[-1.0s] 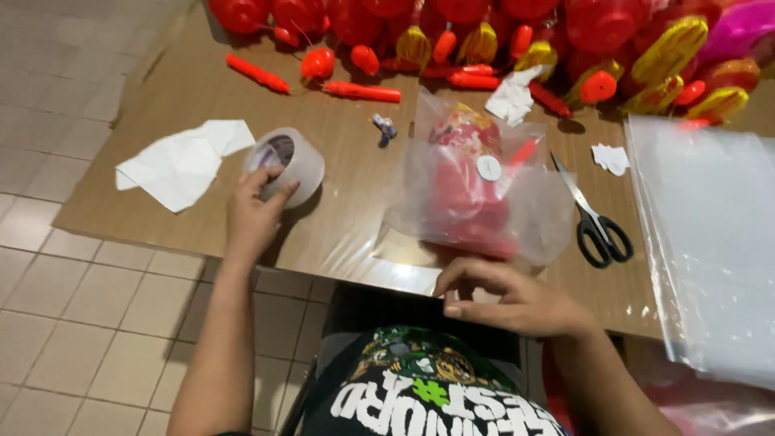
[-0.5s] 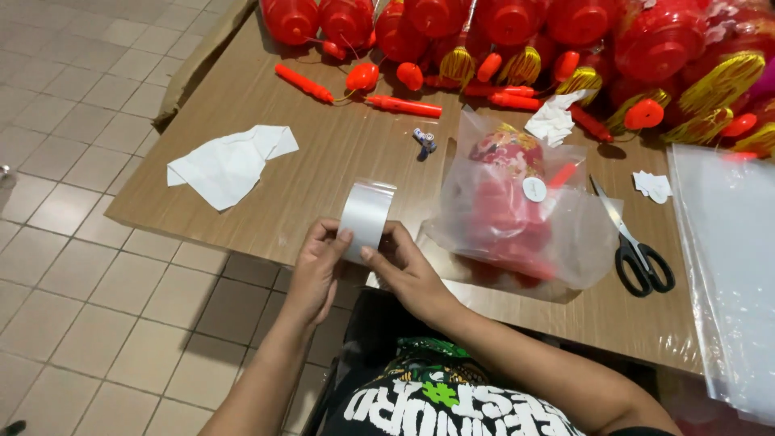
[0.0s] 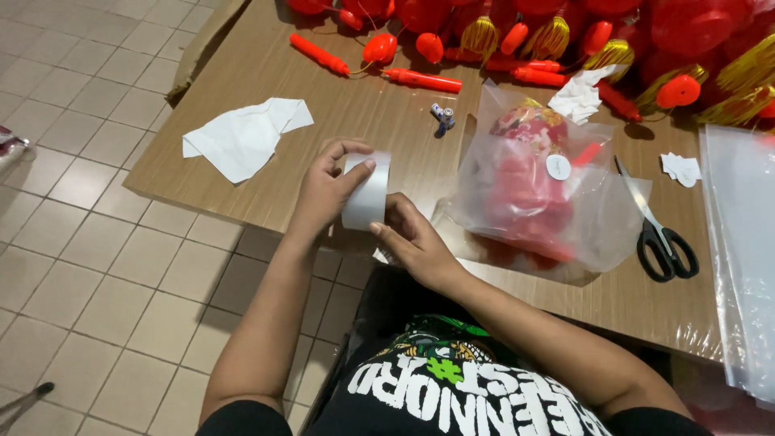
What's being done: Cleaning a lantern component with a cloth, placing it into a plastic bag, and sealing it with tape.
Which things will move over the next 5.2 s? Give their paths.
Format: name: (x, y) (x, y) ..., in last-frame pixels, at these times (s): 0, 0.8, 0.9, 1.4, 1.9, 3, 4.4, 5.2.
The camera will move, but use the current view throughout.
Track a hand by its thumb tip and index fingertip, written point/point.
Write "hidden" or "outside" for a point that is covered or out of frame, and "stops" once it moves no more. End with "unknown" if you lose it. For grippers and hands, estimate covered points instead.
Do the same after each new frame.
roll of clear tape: (364, 190) (368, 189) (369, 189) (374, 189) (383, 177) stops
black-handled scissors: (653, 224) (653, 224) (653, 224) (653, 224) (653, 224) (646, 221) (571, 108) (462, 124)
left hand: (376, 165)/(371, 152) (374, 150)/(372, 146) (378, 152)/(376, 149) (380, 155)/(376, 156) (396, 161)/(391, 163) (381, 164)/(384, 146) (334, 145)/(386, 135) (309, 127)/(382, 124)
right hand: (373, 225)/(366, 207) (378, 220)/(370, 203) (378, 223)/(371, 207) (372, 218)/(372, 218) (392, 187)/(389, 204) (638, 255)/(656, 239) (572, 163)/(605, 98) (479, 162)/(472, 104)

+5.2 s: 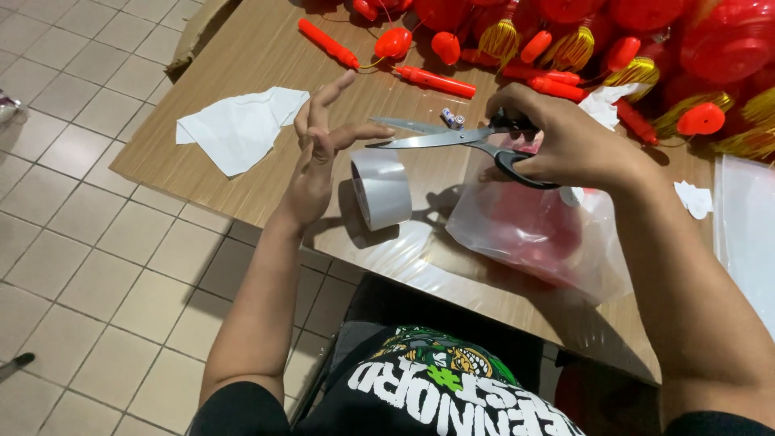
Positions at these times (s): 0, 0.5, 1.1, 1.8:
black-handled scissors: (475, 138) (504, 149) (483, 147) (465, 138)
right hand: (489, 181)/(488, 118) (524, 203)/(518, 135) (495, 199)/(493, 129) (477, 173)/(474, 123)

